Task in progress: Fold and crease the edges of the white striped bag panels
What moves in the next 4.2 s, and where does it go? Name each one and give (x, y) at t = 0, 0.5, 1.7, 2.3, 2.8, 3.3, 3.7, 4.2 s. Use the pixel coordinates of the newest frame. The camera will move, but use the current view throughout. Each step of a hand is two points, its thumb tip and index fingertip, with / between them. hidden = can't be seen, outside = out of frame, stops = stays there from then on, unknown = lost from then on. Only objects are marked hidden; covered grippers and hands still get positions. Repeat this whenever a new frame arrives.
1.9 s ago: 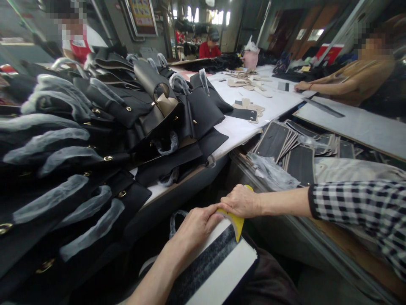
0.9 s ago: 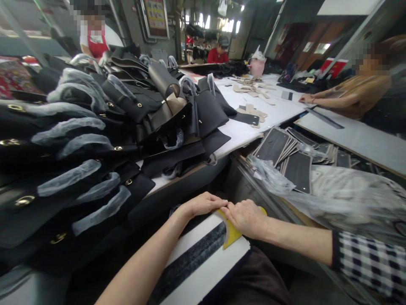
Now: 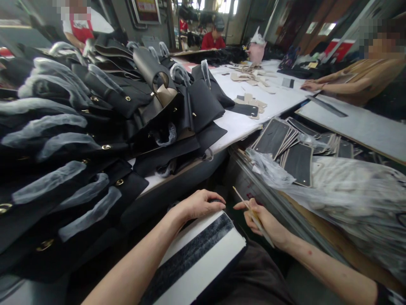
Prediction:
black bag with white striped panel: (189, 258) (194, 251) (187, 262) (183, 258) (186, 263) (174, 268) (166, 276) (151, 287)
yellow plastic scraper tool: (254, 217) (234, 207) (246, 221) (240, 215) (212, 215) (169, 231) (138, 245) (96, 279)
left hand: (225, 207)/(227, 207) (224, 206)/(227, 204) (230, 216)/(228, 209) (232, 217)/(229, 206) (75, 277)/(102, 251) outside/(107, 282) outside/(104, 282) outside/(88, 287)
right hand: (252, 200)/(236, 212) (223, 208)/(222, 204) (235, 226)/(230, 215) (231, 222)/(225, 210) (207, 224)/(208, 208) (162, 235)/(167, 225) (116, 253)/(137, 239) outside/(90, 275)

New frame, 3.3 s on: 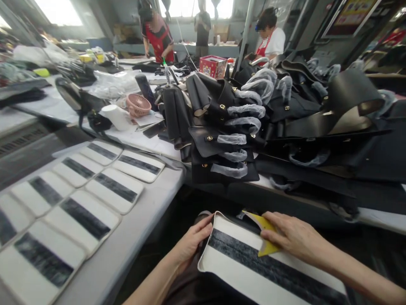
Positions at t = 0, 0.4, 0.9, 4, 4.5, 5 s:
black bag with white striped panel: (266, 267) (262, 264) (248, 255) (243, 242) (253, 257) (247, 253)
yellow plastic scraper tool: (268, 234) (245, 217) (221, 208) hidden (241, 204) (224, 207)
left hand: (213, 224)/(217, 214) (214, 225)/(215, 212) (213, 224)/(207, 204) (213, 215)/(216, 209) (213, 217)/(216, 209) (212, 217)/(208, 203)
right hand: (263, 230)/(265, 227) (233, 206)/(243, 211) (203, 202)/(216, 201) (219, 223)/(225, 226) (232, 202)/(237, 203) (205, 200)/(217, 200)

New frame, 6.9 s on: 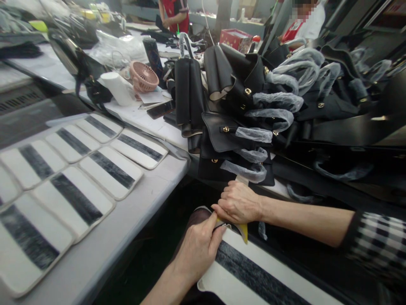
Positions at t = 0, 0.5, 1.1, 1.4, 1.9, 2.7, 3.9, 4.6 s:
black bag with white striped panel: (260, 281) (261, 279) (260, 277) (269, 292) (280, 303) (283, 299) outside (286, 288)
yellow plastic scraper tool: (237, 222) (239, 222) (239, 227) (238, 239) (246, 244) (275, 226) (250, 228) (244, 224)
left hand: (224, 228)/(226, 222) (224, 226)/(227, 218) (223, 225)/(225, 225) (223, 229)/(226, 227) (222, 217)/(231, 216) (234, 224)/(237, 221) (236, 227)/(240, 223) (238, 227)/(244, 232)
right hand: (213, 207)/(228, 209) (215, 206)/(230, 209) (217, 206)/(230, 215) (218, 211)/(231, 222) (229, 215)/(241, 229) (267, 201)/(251, 217) (243, 235)/(236, 226) (242, 231)/(235, 224)

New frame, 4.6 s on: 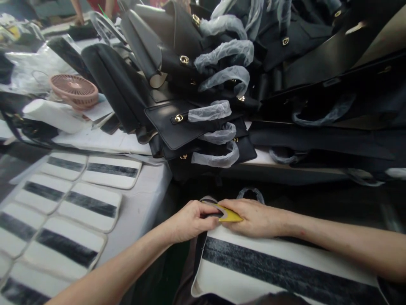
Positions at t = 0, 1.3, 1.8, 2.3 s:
black bag with white striped panel: (279, 271) (272, 273) (210, 253) (283, 279)
yellow plastic scraper tool: (228, 214) (271, 230) hidden hidden
left hand: (220, 223)/(230, 223) (228, 223)/(233, 215) (223, 240)/(231, 218) (229, 228)/(232, 215)
right hand: (227, 224)/(221, 217) (268, 245)/(250, 217) unknown

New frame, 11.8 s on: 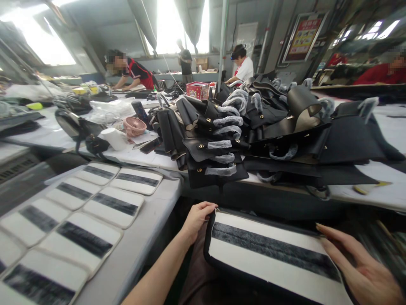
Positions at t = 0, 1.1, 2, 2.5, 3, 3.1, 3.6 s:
black bag with white striped panel: (271, 251) (261, 246) (261, 249) (237, 225) (237, 225) (250, 242) (264, 248)
right hand: (318, 238)/(313, 225) (222, 210)/(216, 216) (217, 213)/(221, 219) (221, 212)/(228, 217) (223, 213)/(229, 220) stops

